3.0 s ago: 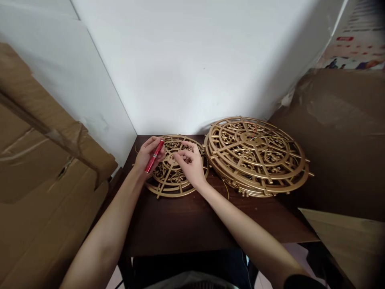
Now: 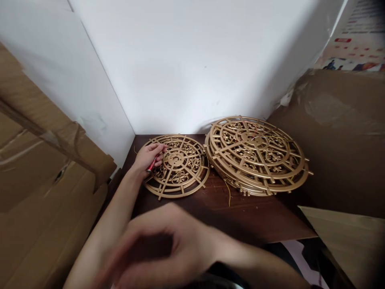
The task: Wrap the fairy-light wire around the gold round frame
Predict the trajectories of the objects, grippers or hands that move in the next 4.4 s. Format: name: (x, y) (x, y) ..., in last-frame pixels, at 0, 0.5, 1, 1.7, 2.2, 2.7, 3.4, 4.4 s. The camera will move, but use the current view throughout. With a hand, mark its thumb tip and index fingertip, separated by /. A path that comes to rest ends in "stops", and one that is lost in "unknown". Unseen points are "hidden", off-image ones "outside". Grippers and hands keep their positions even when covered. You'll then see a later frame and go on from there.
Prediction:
left hand: (167, 146)/(167, 148) (167, 146)/(167, 145) (168, 146)/(168, 146) (176, 155)/(178, 152) (169, 159)/(176, 155) (175, 158)/(175, 159) (174, 153)/(171, 154) (175, 154)/(172, 156)
right hand: (129, 254)/(108, 254) (173, 161)/(174, 162) (172, 164)/(173, 162) (178, 157)/(179, 161) (178, 156)/(179, 160) (177, 155)/(179, 161) (181, 151)/(181, 150) (179, 156)/(180, 150)

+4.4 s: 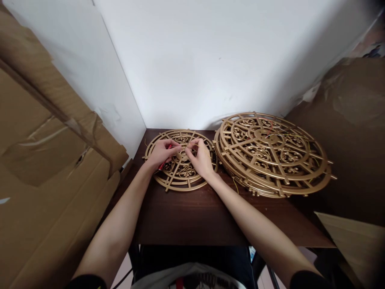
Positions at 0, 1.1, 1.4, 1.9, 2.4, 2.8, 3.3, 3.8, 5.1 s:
left hand: (183, 148)/(180, 149) (184, 152)/(185, 147) (183, 152)/(188, 145) (179, 150)/(188, 147) (176, 148)/(186, 147) (179, 150)/(182, 151) (179, 150)/(180, 153) (181, 152)/(182, 155) (183, 152)/(183, 154)
right hand: (187, 150)/(188, 145) (182, 154)/(178, 155) (183, 154)/(178, 155) (184, 155)/(178, 156) (184, 153)/(178, 154) (184, 153)/(178, 153) (187, 150)/(183, 149) (183, 148)/(181, 147) (184, 149)/(184, 149)

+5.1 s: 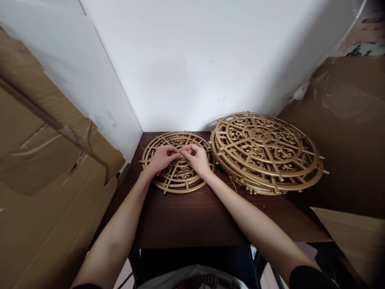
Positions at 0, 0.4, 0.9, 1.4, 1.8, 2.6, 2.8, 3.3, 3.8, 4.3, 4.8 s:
small red metallic tube: (164, 164) (165, 164) (164, 159) (173, 157) (175, 160) (173, 160) (173, 160) (173, 160) (173, 160) (172, 160) (175, 154)
left hand: (180, 155)/(181, 156) (178, 152)/(180, 153) (168, 147)/(167, 136) (178, 148)/(175, 142) (183, 150)/(182, 147) (184, 153)/(184, 150) (184, 153)/(183, 151) (183, 153)/(183, 150) (183, 152)/(183, 149) (184, 153)/(184, 149) (186, 155)/(185, 148)

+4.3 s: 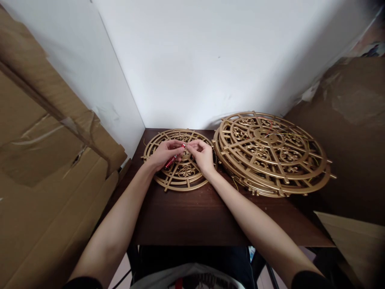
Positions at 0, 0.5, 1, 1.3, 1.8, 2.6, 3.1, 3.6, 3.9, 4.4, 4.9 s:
left hand: (186, 151)/(187, 146) (189, 152)/(187, 145) (188, 150)/(186, 145) (188, 151)/(186, 146) (186, 148)/(188, 146) (187, 148)/(188, 145) (187, 148)/(187, 146) (187, 148)/(188, 145) (187, 148)/(187, 145) (186, 148)/(186, 145) (178, 141)/(177, 139)

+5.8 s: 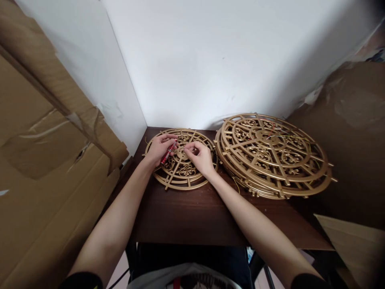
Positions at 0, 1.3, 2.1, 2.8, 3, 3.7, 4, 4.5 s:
small red metallic tube: (168, 153) (176, 154) (180, 151) (173, 153) (175, 153) stops
left hand: (178, 141)/(178, 139) (187, 146)/(187, 143) (188, 147)/(188, 144) (179, 138)/(177, 136) (177, 137)/(175, 136) (176, 137)/(176, 137) stops
right hand: (186, 150)/(184, 150) (189, 144)/(188, 144) (188, 145)/(187, 144) (180, 156)/(179, 156) (179, 159)/(178, 160) (178, 162)/(179, 163) (178, 161)/(180, 162) (181, 161)/(181, 162)

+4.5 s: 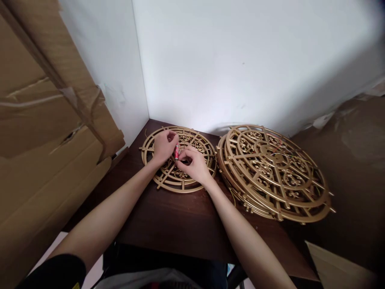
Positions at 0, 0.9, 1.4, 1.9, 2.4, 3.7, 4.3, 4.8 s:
small red metallic tube: (176, 153) (170, 156) (168, 155) (164, 158) (163, 164) stops
left hand: (177, 136)/(178, 138) (188, 147)/(188, 142) (184, 142)/(185, 136) (179, 143)/(183, 144) (188, 156)/(192, 157) (189, 146)/(186, 149) (190, 150)/(190, 150) (189, 154)/(191, 155)
right hand: (179, 162)/(179, 163) (193, 147)/(192, 146) (190, 153)/(189, 154) (188, 153)/(189, 155) (195, 149)/(190, 147) stops

